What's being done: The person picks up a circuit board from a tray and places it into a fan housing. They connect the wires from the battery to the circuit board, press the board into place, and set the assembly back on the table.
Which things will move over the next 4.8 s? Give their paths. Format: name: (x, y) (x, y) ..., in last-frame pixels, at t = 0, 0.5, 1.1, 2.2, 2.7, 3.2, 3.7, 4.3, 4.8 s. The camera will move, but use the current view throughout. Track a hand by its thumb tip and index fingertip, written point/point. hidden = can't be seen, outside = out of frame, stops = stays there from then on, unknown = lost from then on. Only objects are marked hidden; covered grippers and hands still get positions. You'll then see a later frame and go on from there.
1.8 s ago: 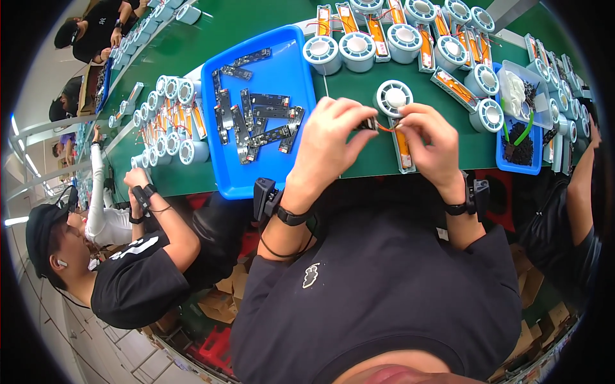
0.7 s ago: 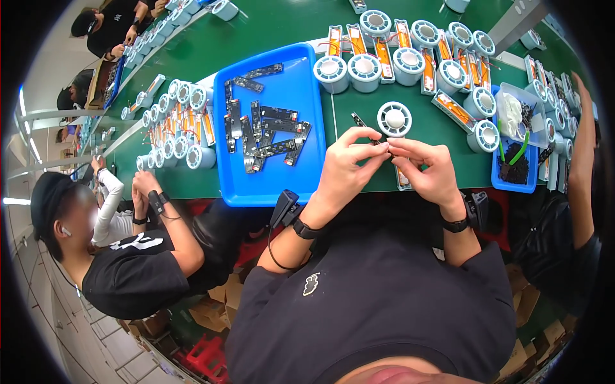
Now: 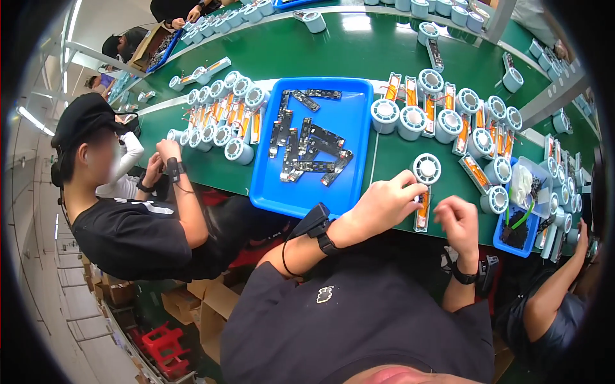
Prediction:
light blue handheld fan housing with orange battery: (425, 185) (424, 195) (427, 197) (434, 194) (430, 190) (432, 189) (368, 53) (471, 79) (471, 79)
narrow black circuit board: (413, 195) (446, 209) (449, 192) (444, 201) (436, 203) (437, 200) (386, 51) (412, 57) (412, 57)
light blue handheld fan housing with orange battery: (208, 72) (208, 72) (208, 72) (208, 72) (208, 72) (208, 72) (208, 72) (305, 35) (422, 189)
left hand: (417, 204)/(424, 189) (428, 191)/(436, 185) (431, 193)/(433, 187) (414, 190)/(418, 190) (415, 196)/(418, 191) (413, 188)/(414, 186) (364, 56)/(366, 55) (294, 54)/(295, 40) (416, 194)/(426, 195)
right hand: (434, 210)/(432, 200) (436, 219)/(433, 210) (445, 193)/(451, 189) (431, 205)/(438, 192) (440, 214)/(439, 201) (445, 210)/(442, 204) (462, 204)/(449, 205) (454, 203)/(444, 206) (453, 204)/(445, 207)

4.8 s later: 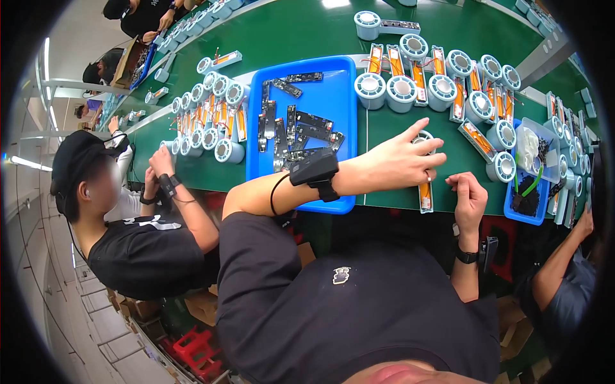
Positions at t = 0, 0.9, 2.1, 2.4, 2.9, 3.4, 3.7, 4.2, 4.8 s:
narrow black circuit board: hidden (393, 162) (376, 168) (394, 156) (408, 153) (409, 147) (410, 150) (411, 155) (412, 160)
left hand: (419, 170)/(431, 170) (390, 166)/(385, 157) (378, 156)/(385, 146) (403, 166)/(402, 152) (416, 162)/(413, 152) (419, 153)/(416, 146) (421, 144)/(420, 137) (424, 146)/(421, 138) (420, 174)/(418, 163)
right hand: (460, 177)/(452, 180) (410, 179)/(412, 167) (388, 166)/(390, 166) (405, 165)/(404, 160) (422, 151)/(421, 145) (425, 145)/(424, 139) (426, 136)/(426, 130) (429, 139)/(428, 131) (424, 158)/(427, 155)

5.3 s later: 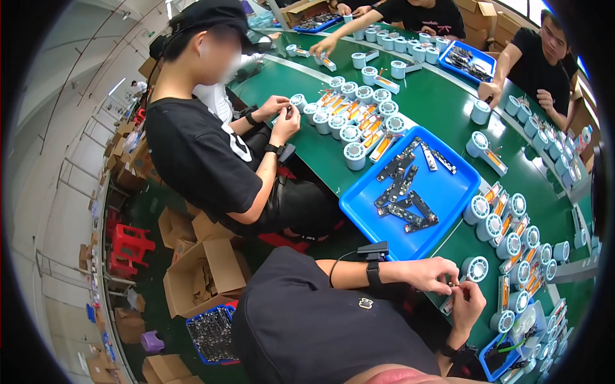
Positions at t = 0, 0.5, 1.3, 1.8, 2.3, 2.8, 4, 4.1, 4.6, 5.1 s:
left hand: (447, 293)/(452, 286) (442, 291)/(451, 282) (444, 295)/(465, 265) (442, 298)/(459, 274) (435, 290)/(452, 270) (435, 291)/(450, 274) (445, 286)/(458, 275) (447, 286)/(458, 276) (450, 288)/(461, 281) (444, 296)/(456, 292)
right hand: (456, 287)/(461, 288) (450, 285)/(457, 285) (449, 291)/(453, 294) (448, 293)/(452, 297) (445, 289)/(451, 291) (442, 290)/(447, 293) (454, 286)/(458, 279) (455, 287)/(460, 279) (453, 287)/(459, 281) (459, 286)/(463, 272)

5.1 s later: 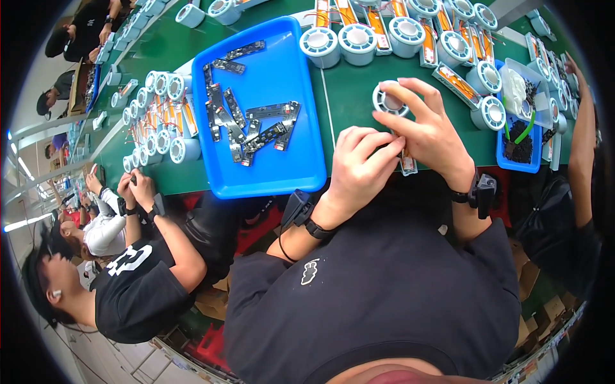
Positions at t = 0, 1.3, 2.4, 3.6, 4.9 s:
narrow black circuit board: hidden (371, 118) (372, 115) (366, 109) (363, 108)
left hand: (393, 154)/(399, 142) (382, 144)/(386, 130) (388, 140)/(387, 128) (390, 137)/(385, 131) (391, 136)/(389, 128)
right hand: (397, 127)/(383, 113) (398, 137)/(392, 130) (398, 133)/(394, 101) (400, 134)/(391, 106) (403, 132)/(407, 86)

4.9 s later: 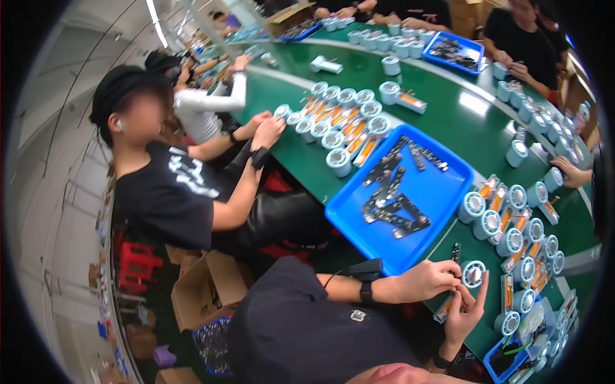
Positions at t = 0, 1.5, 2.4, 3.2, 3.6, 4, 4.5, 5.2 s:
narrow black circuit board: (455, 259) (462, 262) (462, 266) (463, 304) (455, 300) (466, 297) (479, 298) (480, 302)
left hand: (452, 288)/(456, 282) (455, 287)/(457, 286) (456, 294)/(462, 289) (463, 304)/(465, 297) (457, 290)/(464, 290) (459, 285)/(463, 281) (467, 288)/(469, 287) (470, 295)/(467, 290)
right hand: (457, 293)/(485, 269) (459, 295)/(464, 283) (461, 297)/(462, 287) (446, 309)/(453, 300) (445, 306)/(448, 293) (465, 298)/(465, 304) (470, 306)/(483, 300) (473, 297)/(476, 291)

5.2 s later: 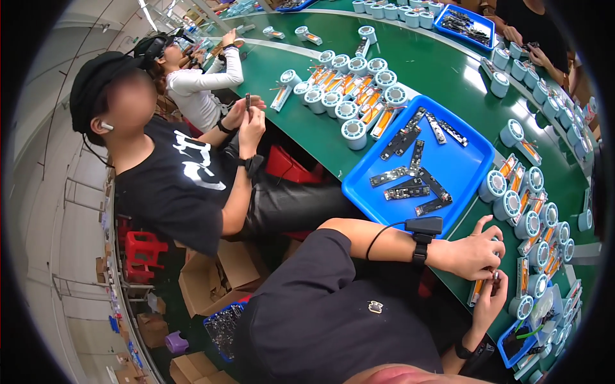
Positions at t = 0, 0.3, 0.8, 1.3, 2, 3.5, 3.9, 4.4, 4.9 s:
light blue handheld fan housing with orange battery: (483, 269) (481, 269) (483, 269) (488, 266) (479, 264) (487, 268) (538, 169) (514, 120) (501, 113)
narrow black circuit board: (495, 282) (490, 288) (493, 287) (487, 284) (487, 289) (482, 288) (552, 190) (529, 130) (515, 117)
left hand: (487, 276)/(484, 270) (478, 274)/(477, 269) (478, 280)/(482, 270) (472, 272)/(477, 266) (472, 273)/(476, 267) (475, 274)/(473, 268) (524, 172)/(522, 172) (507, 121)/(506, 120) (499, 120)/(500, 111)
right hand: (489, 277)/(491, 271) (485, 285)/(490, 275) (485, 287)/(490, 277) (475, 284)/(483, 277) (472, 285)/(480, 277) (486, 291)/(487, 280) (499, 303)/(492, 291) (495, 294)/(487, 289) (495, 298)/(488, 293)

